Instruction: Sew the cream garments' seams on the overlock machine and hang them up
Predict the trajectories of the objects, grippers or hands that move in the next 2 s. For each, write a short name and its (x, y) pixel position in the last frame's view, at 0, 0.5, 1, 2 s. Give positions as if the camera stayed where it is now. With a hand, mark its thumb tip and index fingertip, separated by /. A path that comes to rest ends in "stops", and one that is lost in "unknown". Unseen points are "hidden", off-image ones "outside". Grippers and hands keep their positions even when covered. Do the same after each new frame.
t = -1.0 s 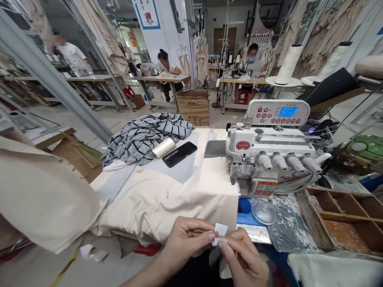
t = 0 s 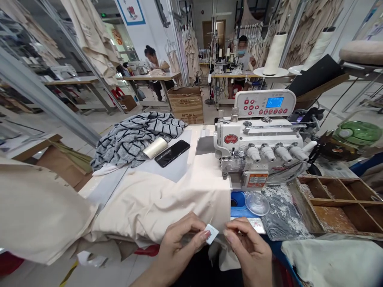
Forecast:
small white fabric label: (211, 234) (213, 230) (218, 219) hidden
left hand: (208, 229)/(208, 239) (215, 225)/(208, 231) (219, 214)/(215, 224) (215, 162)/(214, 159)
right hand: (223, 231)/(221, 229) (221, 228)/(218, 240) (226, 223)/(223, 230) (243, 199)/(236, 186)

